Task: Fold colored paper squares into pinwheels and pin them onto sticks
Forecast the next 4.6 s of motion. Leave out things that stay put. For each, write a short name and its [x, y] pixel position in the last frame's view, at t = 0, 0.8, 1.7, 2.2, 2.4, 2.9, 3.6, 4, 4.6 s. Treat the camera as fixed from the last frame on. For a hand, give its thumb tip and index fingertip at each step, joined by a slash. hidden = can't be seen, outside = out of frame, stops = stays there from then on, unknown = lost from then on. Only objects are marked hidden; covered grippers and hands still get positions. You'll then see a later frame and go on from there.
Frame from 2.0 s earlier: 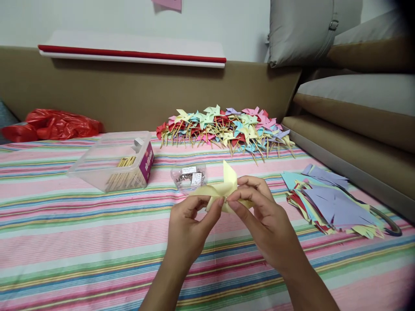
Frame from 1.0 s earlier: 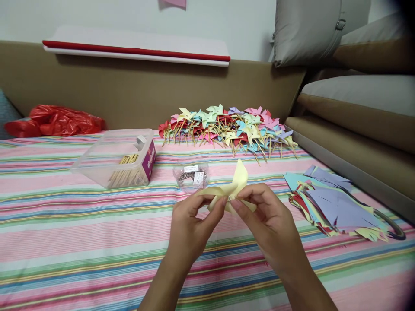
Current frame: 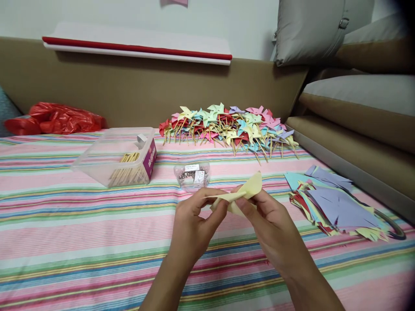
yellow paper pinwheel: [235, 195] [231, 191] [229, 187] [230, 189] [231, 190] [234, 193] stops
left hand: [227, 201]/[230, 197] [228, 197]/[227, 200] [226, 196]/[226, 198] [227, 199]/[229, 201] [227, 200]/[231, 199] [228, 202]/[232, 200] [228, 201]/[229, 205] stops
right hand: [238, 196]/[228, 185] [234, 196]/[229, 191] [235, 197]/[231, 200] [238, 197]/[233, 201] [238, 197]/[234, 199] [238, 199]/[232, 188] stops

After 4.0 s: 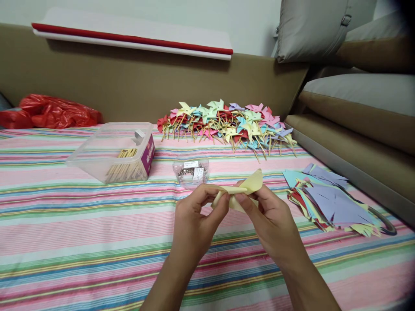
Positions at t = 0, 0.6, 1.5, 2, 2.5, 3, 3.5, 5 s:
yellow paper pinwheel: [235, 191] [235, 191] [235, 188] [234, 189] [218, 217] [201, 242] [205, 231] [227, 223]
left hand: [228, 196]/[227, 202] [228, 197]/[227, 203] [230, 197]/[229, 203] [232, 194]/[229, 201] [199, 217]/[214, 212] [178, 232]/[202, 232] [175, 226]/[182, 206] [134, 142]/[129, 139]
right hand: [237, 193]/[231, 184] [238, 192]/[230, 185] [237, 193]/[233, 182] [237, 194]/[232, 183] [229, 214]/[225, 217] [212, 225]/[209, 237] [229, 224]/[221, 238] [234, 220]/[232, 222]

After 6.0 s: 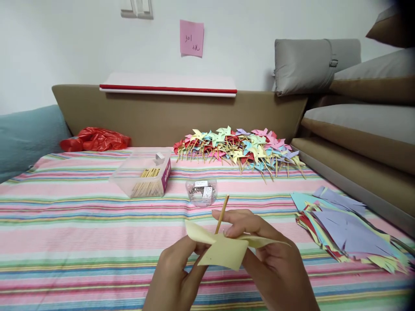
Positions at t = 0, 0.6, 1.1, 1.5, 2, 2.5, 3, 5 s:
yellow paper pinwheel: [228, 246] [240, 253] [236, 257] [242, 258] [239, 237] [242, 227] [242, 219] [273, 148]
wooden stick: [219, 222] [224, 233] [227, 234] [229, 237] [223, 240] [217, 244] [218, 242] [280, 171]
left hand: [209, 252]/[215, 255] [214, 249]/[224, 249] [209, 251]/[221, 248] [204, 252]/[218, 253] [202, 252]/[220, 242] [208, 254]/[218, 255] [211, 254]/[216, 261] unknown
right hand: [231, 239]/[225, 238] [237, 246]/[240, 238] [242, 248]/[238, 246] [256, 247]/[241, 249] [235, 239]/[232, 214] [238, 232]/[236, 220] [238, 220]/[233, 212] [275, 165]/[275, 172]

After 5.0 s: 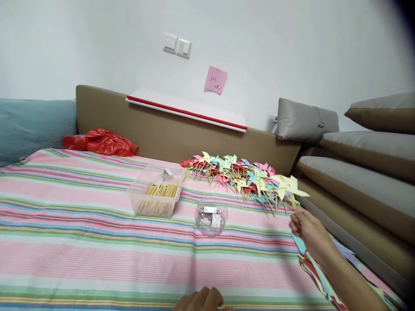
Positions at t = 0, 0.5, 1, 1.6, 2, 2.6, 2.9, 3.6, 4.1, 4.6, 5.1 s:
purple paper square: [375, 284] [375, 284] [375, 284] [376, 289] [366, 286] outside [326, 306] [294, 293] outside [255, 274] [273, 281]
right hand: [291, 204]/[289, 210] [268, 171]/[269, 173] [329, 251]/[331, 247] [342, 282]/[339, 269] [338, 278]/[338, 271] [393, 247]/[373, 239] [275, 238]/[257, 231] [264, 270]/[248, 261] [268, 262]/[252, 246] [258, 290]/[247, 281] [258, 287]/[252, 290]

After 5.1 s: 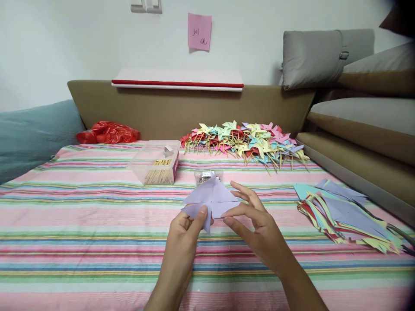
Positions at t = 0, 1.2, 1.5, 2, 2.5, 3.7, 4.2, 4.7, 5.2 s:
purple paper square: [211, 202] [216, 204] [217, 205] [217, 206] [221, 214] [220, 206] [212, 206] [201, 201] [214, 201]
left hand: [208, 206]/[212, 207] [215, 209]/[217, 203] [216, 209]/[218, 204] [220, 211]/[222, 206] [222, 215]/[221, 208] [219, 209]/[220, 222] [212, 205]/[212, 216] [202, 201]/[202, 206] [215, 206]/[216, 213]
right hand: [225, 218]/[222, 221] [226, 211]/[231, 219] [225, 212]/[230, 221] [223, 212]/[229, 221] [233, 204]/[227, 202] [223, 203]/[218, 196] [228, 204]/[229, 197] [217, 225]/[210, 224] [220, 214]/[220, 218]

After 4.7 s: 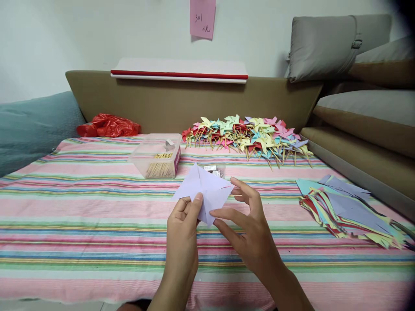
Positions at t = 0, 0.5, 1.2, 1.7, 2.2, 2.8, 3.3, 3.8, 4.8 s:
purple paper square: [202, 194] [216, 194] [219, 195] [220, 196] [218, 194] [234, 216] [237, 196] [225, 198] [209, 198]
left hand: [204, 193]/[203, 199] [217, 199]/[217, 206] [222, 201]/[221, 209] [221, 202]/[219, 210] [219, 200]/[218, 211] [234, 216]/[232, 229] [227, 205]/[223, 196] [223, 202]/[221, 213] [205, 193]/[206, 202]
right hand: [219, 218]/[212, 217] [222, 207]/[222, 211] [227, 204]/[225, 208] [226, 206]/[224, 210] [226, 205]/[232, 205] [234, 213]/[230, 217] [236, 195]/[230, 191] [226, 199]/[221, 190] [224, 218]/[218, 222]

